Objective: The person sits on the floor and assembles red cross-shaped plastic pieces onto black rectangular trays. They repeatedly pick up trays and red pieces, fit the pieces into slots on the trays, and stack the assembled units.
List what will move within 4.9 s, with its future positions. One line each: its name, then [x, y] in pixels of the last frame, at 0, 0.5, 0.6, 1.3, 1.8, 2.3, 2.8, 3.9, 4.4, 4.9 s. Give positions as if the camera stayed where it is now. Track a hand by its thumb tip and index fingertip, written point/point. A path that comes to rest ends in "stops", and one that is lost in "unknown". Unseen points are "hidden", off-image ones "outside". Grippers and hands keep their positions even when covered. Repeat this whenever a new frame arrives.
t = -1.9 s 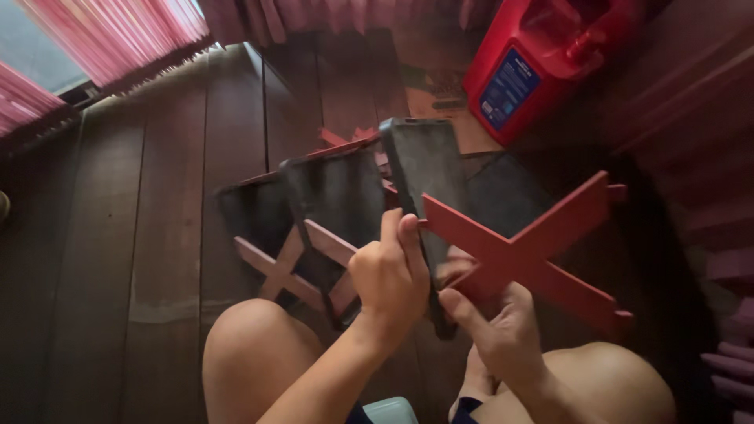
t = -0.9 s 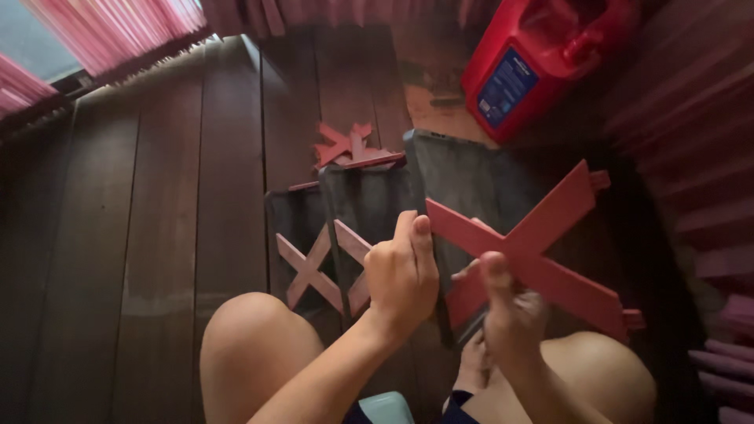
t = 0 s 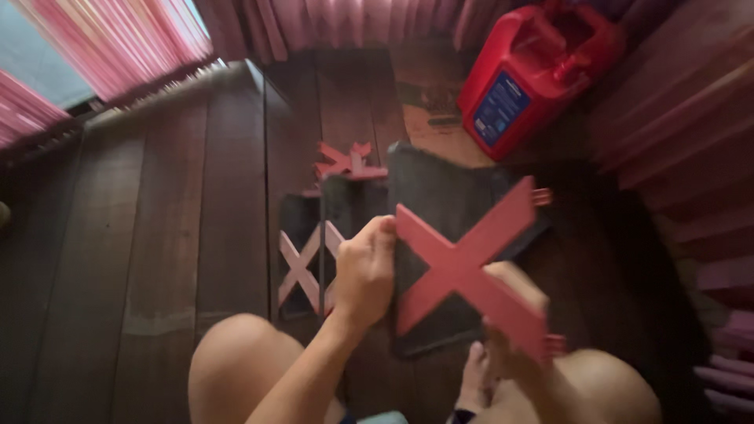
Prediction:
black tiered tray rack: [389, 247] [427, 288] [432, 281] [415, 233] [404, 207] [232, 227] [225, 224] [374, 251] [402, 264] [397, 250]
red cross-shaped plastic piece: [459, 267] [368, 252] [360, 235] [373, 90] [412, 70] [222, 105] [210, 103] [443, 119] [517, 165] [487, 143]
pale pink cross-shaped plastic piece: [364, 175] [364, 175] [364, 175] [364, 175] [364, 175] [364, 175] [364, 175] [483, 197] [477, 219] [455, 209]
left hand: [385, 222]/[397, 235] [331, 210]/[375, 227] [330, 205]/[372, 223] [279, 213]/[304, 215] [338, 208]/[349, 214] [197, 214]/[190, 223] [178, 223]/[174, 234] [372, 224]/[373, 209] [395, 214]/[412, 230] [380, 221]/[401, 228]
right hand: [479, 304]/[479, 265] [536, 229]/[512, 229] [536, 223]/[504, 231] [547, 218]/[520, 213] [469, 242]/[449, 241] [419, 229]/[422, 226] [371, 200]/[382, 199] [528, 123]/[517, 124] [539, 216]/[547, 206] [486, 249]/[467, 242]

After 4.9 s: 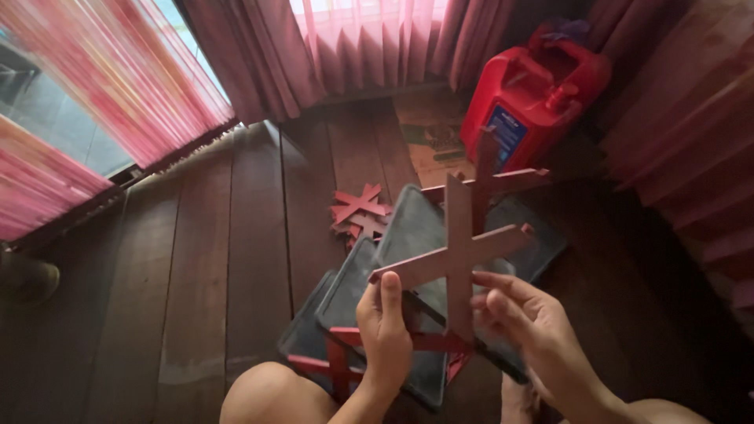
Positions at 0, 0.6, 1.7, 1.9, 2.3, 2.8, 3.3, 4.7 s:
black tiered tray rack: [406, 300] [436, 317] [428, 321] [417, 323] [418, 319] [418, 322] [412, 313] [400, 316]
red cross-shaped plastic piece: [483, 188] [582, 227] [531, 224] [529, 242] [540, 248] [523, 237] [519, 237] [503, 217]
pale pink cross-shaped plastic piece: [459, 256] [528, 292] [485, 306] [504, 322] [522, 324] [504, 315] [489, 327] [460, 284]
left hand: [388, 274]/[409, 277] [361, 272]/[399, 299] [395, 263]/[405, 293] [405, 266]/[412, 292] [400, 265]/[408, 295] [397, 267]/[410, 300] [410, 269]/[413, 286] [354, 248]/[379, 288]
right hand: [495, 292]/[477, 284] [533, 291]/[521, 288] [472, 321]/[472, 308] [464, 316]/[464, 293] [478, 319]/[470, 305] [458, 323]/[453, 305] [447, 324]/[441, 305] [448, 337]/[448, 343]

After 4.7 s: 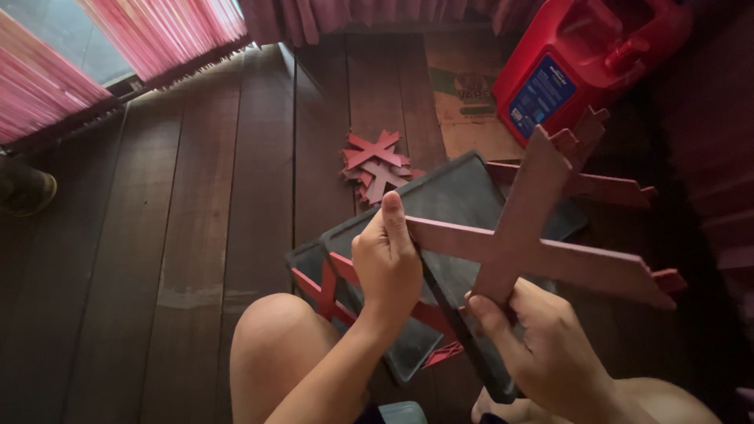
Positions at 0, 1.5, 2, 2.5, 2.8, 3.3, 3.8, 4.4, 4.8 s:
black tiered tray rack: [430, 277] [382, 241] [384, 246] [391, 246] [392, 250] [392, 249] [394, 252] [397, 253] [375, 256]
red cross-shaped plastic piece: [570, 183] [468, 136] [467, 139] [479, 137] [482, 146] [481, 141] [500, 147] [508, 152] [510, 182]
pale pink cross-shaped plastic piece: [512, 251] [467, 197] [462, 197] [467, 198] [472, 199] [467, 193] [470, 201] [478, 213] [515, 237]
left hand: [390, 197]/[408, 244] [345, 170]/[372, 205] [347, 178]/[373, 203] [349, 176]/[374, 210] [353, 176]/[376, 213] [351, 177]/[376, 208] [352, 179]/[377, 216] [357, 180]/[381, 220] [398, 176]/[406, 201]
right hand: [479, 305]/[476, 310] [432, 301]/[464, 259] [448, 278]/[464, 251] [455, 283]/[449, 268] [463, 280]/[457, 275] [458, 293]/[454, 275] [456, 297]/[457, 278] [453, 285]/[453, 284] [457, 273]/[446, 265]

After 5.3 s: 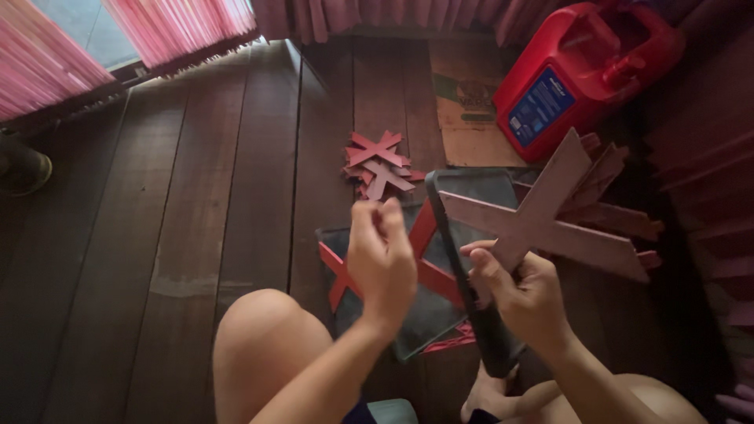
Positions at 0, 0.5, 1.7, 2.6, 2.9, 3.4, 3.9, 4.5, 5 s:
black tiered tray rack: [436, 265] [417, 258] [394, 250] [403, 235] [394, 230] [452, 216] [378, 196] [274, 199] [269, 193]
red cross-shaped plastic piece: [575, 210] [591, 220] [563, 219] [548, 212] [522, 206] [583, 177] [496, 140] [330, 89] [360, 111]
pale pink cross-shaped plastic piece: [529, 228] [542, 229] [521, 209] [406, 155] [398, 148] [394, 118] [318, 76] [150, 100] [165, 102]
left hand: [392, 206]/[393, 218] [431, 221]/[445, 238] [426, 212]/[446, 214] [349, 179]/[376, 180] [345, 177]/[375, 180] [318, 215]/[395, 214] [369, 218]/[353, 205] [279, 223]/[272, 237] [288, 247]/[267, 245]
right hand: [480, 256]/[468, 254] [490, 248]/[477, 252] [532, 239]/[501, 245] [640, 220]/[646, 176] [518, 230]/[546, 195] [606, 175]/[627, 167] [507, 178]/[545, 138] [405, 180]/[414, 173] [393, 175]/[402, 151]

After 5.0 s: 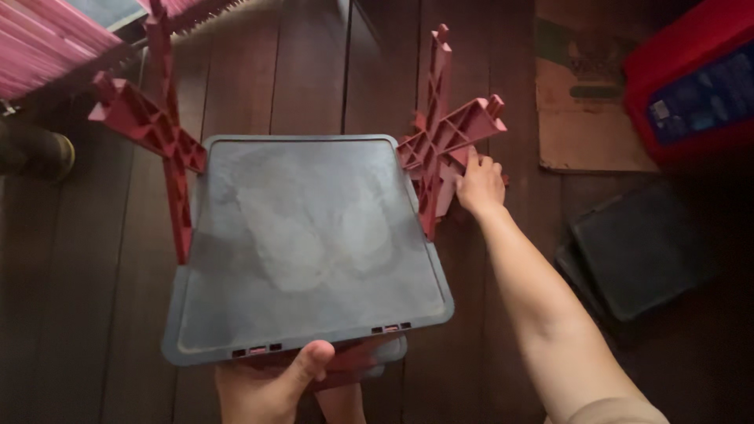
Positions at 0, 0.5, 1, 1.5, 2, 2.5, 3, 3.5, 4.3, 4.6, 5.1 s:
black tiered tray rack: [306, 253] [344, 256] [499, 345] [568, 392] [568, 388] outside [554, 416] [550, 423] [541, 406] [564, 415] [552, 408]
red cross-shaped plastic piece: [436, 139] [476, 121] [753, 279] outside outside outside outside outside outside outside outside
pale pink cross-shaped plastic piece: [168, 141] [204, 114] [457, 142] [586, 233] [577, 231] [732, 256] [671, 235] [685, 243] [635, 195] [570, 192] [550, 197]
red cross-shaped plastic piece: [454, 147] [545, 90] outside outside outside outside outside outside outside [646, 401] [652, 416]
left hand: [327, 342]/[303, 323] [366, 315]/[334, 299] [486, 362]/[478, 359] [520, 340]/[553, 394] [576, 377]/[576, 408] [533, 368]/outside [534, 350]/[532, 400] [567, 364]/[546, 408] [506, 330]/[511, 361] [478, 329]/[487, 358] [471, 347]/[483, 367]
right hand: [458, 179]/[473, 149] [575, 122]/[591, 101] outside outside outside outside outside outside outside outside outside

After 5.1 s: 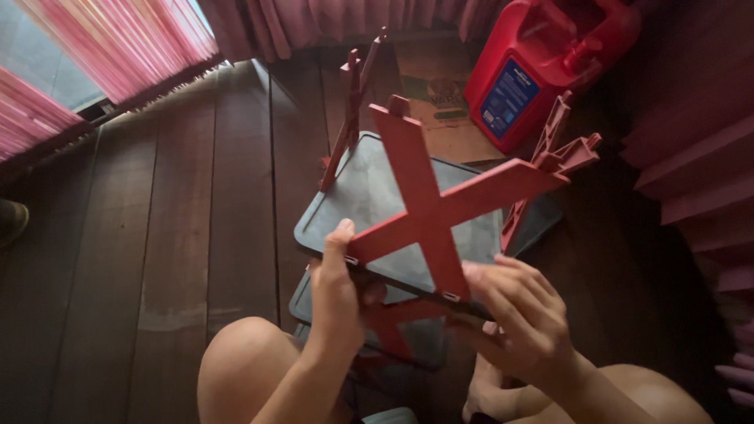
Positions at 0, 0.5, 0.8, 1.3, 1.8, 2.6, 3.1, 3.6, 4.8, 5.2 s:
black tiered tray rack: [395, 247] [387, 232] [377, 228] [376, 231] [376, 233] [410, 291] [425, 292] [425, 291] [414, 302] [414, 288]
red cross-shaped plastic piece: [540, 171] [520, 153] [499, 131] [484, 127] [491, 145] [576, 279] [583, 350] [589, 336] [576, 352] [555, 337]
pale pink cross-shaped plastic piece: [352, 115] [334, 110] [311, 107] [309, 118] [322, 119] [450, 162] [492, 187] [517, 157] [502, 176] [498, 172]
red cross-shaped plastic piece: [429, 218] [450, 212] [451, 208] [461, 212] [456, 211] [505, 251] [569, 253] [535, 276] [501, 298] [503, 270]
left hand: [344, 227]/[358, 245] [356, 233]/[369, 247] [354, 239]/[376, 249] [370, 243]/[390, 268] [367, 241]/[392, 262] [391, 207]/[405, 251] [410, 223]/[411, 260] [399, 219]/[402, 267] [419, 223]/[413, 255] [414, 216]/[409, 242]
right hand: [442, 329]/[469, 266] [417, 288]/[482, 219] [424, 279]/[487, 208] [431, 271]/[477, 215] [428, 280]/[484, 210] [478, 244]/[463, 256] [541, 229]/[525, 234] [501, 261]/[477, 259] [459, 296]/[459, 275] [466, 266]/[458, 266]

